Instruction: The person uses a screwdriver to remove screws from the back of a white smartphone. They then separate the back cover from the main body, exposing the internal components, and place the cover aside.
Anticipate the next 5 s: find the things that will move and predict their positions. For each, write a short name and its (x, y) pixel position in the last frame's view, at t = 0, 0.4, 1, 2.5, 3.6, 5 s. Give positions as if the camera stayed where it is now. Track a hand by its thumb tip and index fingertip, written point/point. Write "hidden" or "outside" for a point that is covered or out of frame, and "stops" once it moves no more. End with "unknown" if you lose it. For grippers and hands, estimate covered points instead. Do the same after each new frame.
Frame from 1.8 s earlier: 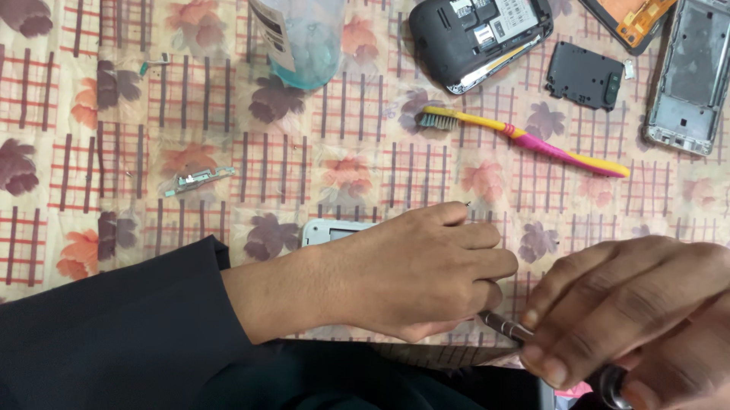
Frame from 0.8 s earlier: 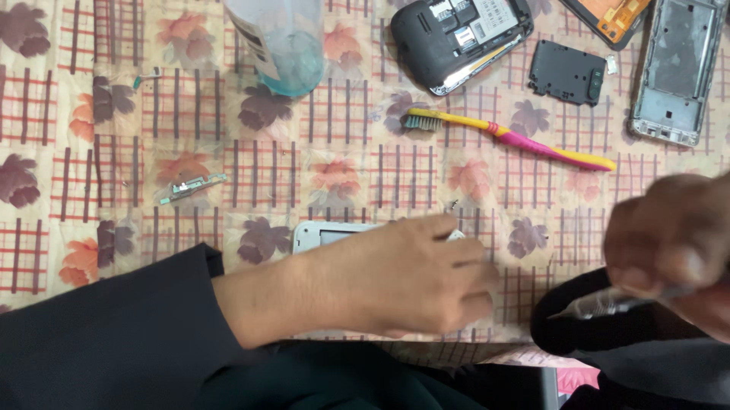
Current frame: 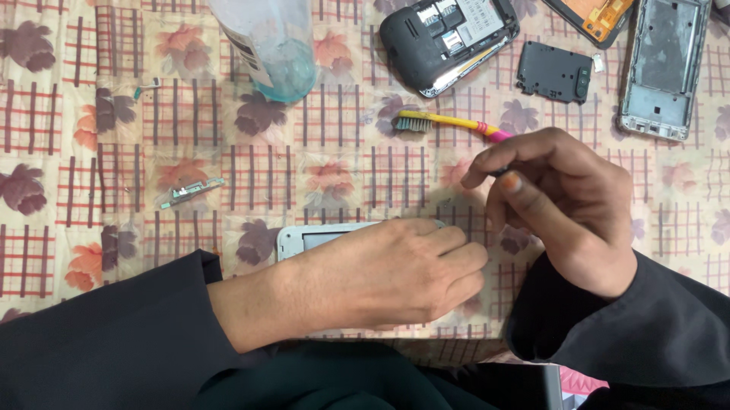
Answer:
metal precision screwdriver: (504, 182) (522, 202) (511, 210) (527, 278) (504, 289) (499, 288)
white phone back cover frame: (325, 238) (363, 280) (363, 280) (368, 275) (400, 277) (399, 276)
smartphone main body: (327, 240) (355, 282) (355, 282) (360, 276) (393, 278) (391, 279)
left hand: (447, 281)/(431, 276) (449, 188)/(446, 178) (429, 211)/(421, 190) (356, 345)/(302, 229) (336, 318)/(353, 253) (332, 315)/(352, 263)
right hand: (511, 177)/(496, 163) (526, 146)/(504, 133) (516, 181)/(508, 153) (474, 291)/(450, 254) (460, 311)/(494, 226) (457, 313)/(495, 232)

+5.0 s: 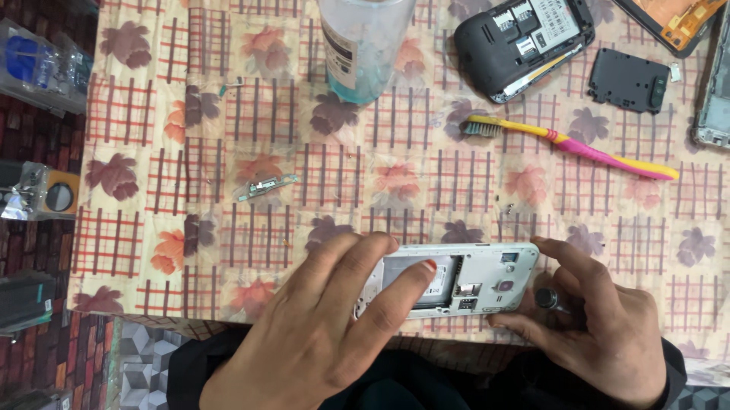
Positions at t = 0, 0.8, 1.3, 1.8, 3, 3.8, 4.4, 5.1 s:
metal precision screwdriver: (552, 301) (546, 306) (547, 306) (552, 304) (501, 352) (499, 368) (500, 385) (504, 390)
white phone back cover frame: (447, 279) (413, 282) (420, 281) (441, 279) (437, 291) (445, 296) stops
smartphone main body: (440, 281) (404, 281) (412, 282) (434, 282) (432, 291) (438, 296) stops
left hand: (390, 310)/(418, 262) (365, 338)/(366, 272) (366, 336)/(373, 274) (366, 299)/(387, 249) (452, 334)/(443, 308) (472, 351)/(437, 306) (477, 355)/(431, 311) (471, 360)/(433, 311)
right hand: (505, 322)/(551, 244) (503, 331)/(518, 264) (508, 324)/(523, 262) (523, 314)/(533, 263) (495, 315)/(487, 287) (494, 314)/(488, 282) (486, 320)/(486, 284) (494, 316)/(484, 286)

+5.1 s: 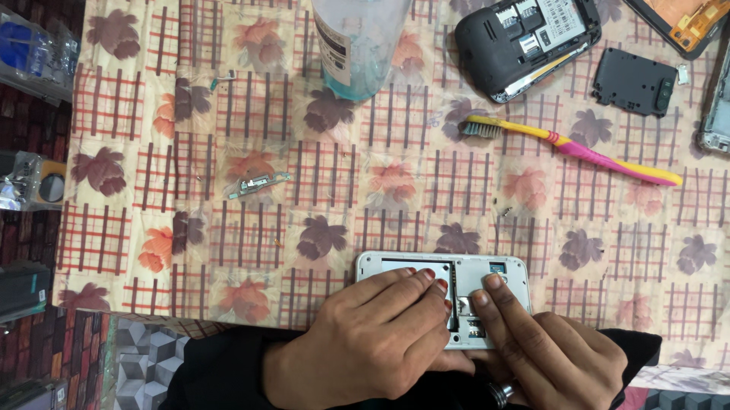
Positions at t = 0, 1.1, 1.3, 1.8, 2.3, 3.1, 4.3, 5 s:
metal precision screwdriver: (503, 393) (507, 385) (523, 396) (507, 395) (494, 398) (546, 387) (544, 403) (608, 349)
white phone back cover frame: (445, 296) (429, 298) (424, 287) (425, 286) (425, 290) (467, 305) (496, 304) (478, 328)
smartphone main body: (439, 296) (422, 296) (418, 286) (420, 286) (420, 291) (462, 308) (482, 311) (476, 336)
left hand: (471, 363)/(434, 312) (443, 361)/(412, 311) (438, 348)/(408, 301) (441, 341)/(413, 297) (431, 348)/(414, 302) (429, 362)/(429, 346) (445, 362)/(445, 347) (444, 390)/(442, 379)
right hand: (495, 318)/(486, 287) (496, 329)/(490, 307) (473, 346)/(489, 334) (477, 327)/(491, 321) (484, 328)/(490, 320) (490, 335)/(535, 291) (477, 345)/(501, 321) (503, 368)/(500, 355)

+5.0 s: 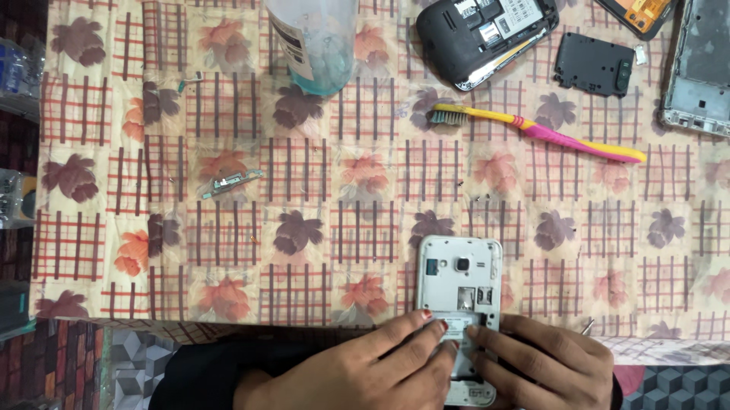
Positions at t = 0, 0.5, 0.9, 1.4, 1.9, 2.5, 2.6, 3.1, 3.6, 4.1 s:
metal precision screwdriver: (586, 328) (474, 394) (495, 390) (503, 388) (529, 365) (561, 359) (563, 357) (564, 340) stops
white phone back cover frame: (459, 317) (419, 290) (415, 287) (355, 239) (271, 207) (266, 200) stops
smartphone main body: (459, 325) (428, 298) (428, 296) (426, 297) (428, 276) (448, 282) stops
L-shaped blue circuit board: hidden hidden hidden (465, 286) (491, 265) (514, 270) (517, 269) (515, 264) stops
blue motherboard with metal shield: hidden hidden hidden (388, 247) (394, 266) (412, 275) stops
left hand: (429, 380)/(427, 370) (442, 366)/(428, 354) (440, 360)/(423, 349) (400, 310)/(383, 287) (351, 271)/(310, 240) (394, 320)/(385, 227) (397, 320)/(393, 231) (410, 327)/(395, 234) (397, 326)/(395, 252) (375, 312)/(396, 263)
right hand: (486, 355)/(484, 342) (474, 329)/(456, 314) (484, 337)/(463, 313) (439, 361)/(477, 299) (475, 323)/(490, 285) (509, 334)/(520, 296) (508, 333)/(526, 293) (509, 331)/(559, 260) (511, 331)/(559, 255) (515, 327)/(554, 249)

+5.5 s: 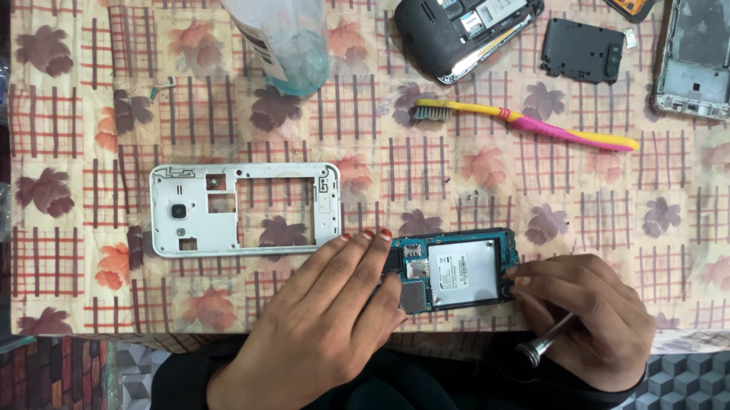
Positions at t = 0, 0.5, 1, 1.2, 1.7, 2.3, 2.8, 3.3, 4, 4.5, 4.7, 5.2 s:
metal precision screwdriver: (550, 336) (540, 335) (551, 329) (554, 317) (572, 323) (595, 284) (589, 283) stops
L-shaped blue circuit board: (505, 241) (507, 242) (507, 254) (506, 247) (532, 282) (556, 220) stops
left hand: (402, 312)/(385, 279) (403, 306)/(386, 280) (401, 311)/(384, 279) (393, 308)/(384, 279) (388, 322)/(398, 250) (386, 316)/(397, 266) (388, 326)/(386, 292) (401, 313)/(415, 286) (402, 345)/(417, 312) (406, 341)/(424, 313) (403, 350)/(407, 324) (405, 333)/(401, 324)
right hand: (508, 292)/(531, 277) (519, 285)/(529, 266) (514, 287)/(558, 229) (521, 288)/(570, 203) (540, 281)/(573, 244) (573, 235)/(610, 203) (553, 240)/(593, 207) (553, 244)/(584, 214) stops

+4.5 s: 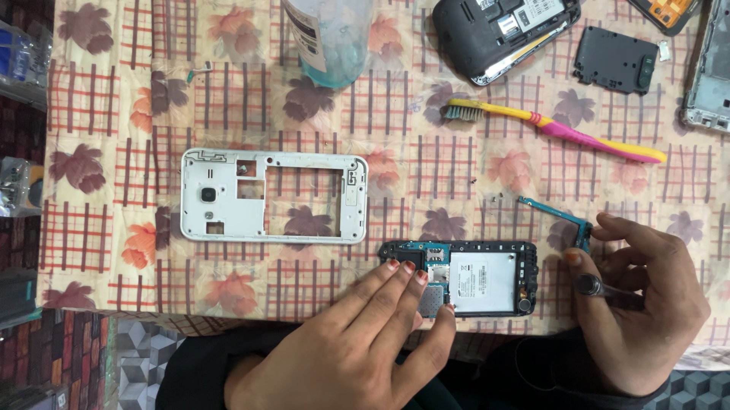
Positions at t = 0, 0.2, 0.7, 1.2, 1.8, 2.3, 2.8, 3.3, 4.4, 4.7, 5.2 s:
metal precision screwdriver: (608, 292) (608, 292) (607, 293) (605, 294) (606, 291) (607, 284) (637, 310) hidden (645, 237) (683, 248) (673, 308)
blue motherboard with metal shield: (430, 279) (432, 278) (431, 273) (426, 275) (425, 285) (270, 207) (253, 210) (237, 213) stops
left hand: (427, 335)/(446, 309) (422, 344)/(427, 318) (427, 327)/(423, 318) (427, 338)/(430, 310) (423, 338)/(418, 317) (276, 261)/(262, 235) (296, 269)/(273, 236) (403, 395)/(394, 320) outside/(344, 389) outside/(378, 368) (358, 404)/(355, 343)
right hand: (571, 248)/(608, 228) (571, 246)/(606, 227) (573, 250)/(607, 223) (572, 250)/(606, 224) (572, 249)/(602, 223) (589, 254)/(595, 233) (616, 271)/(649, 246) (691, 250)/(698, 242) (631, 191)/(647, 147) (651, 175)/(670, 214) (639, 182)/(686, 267)

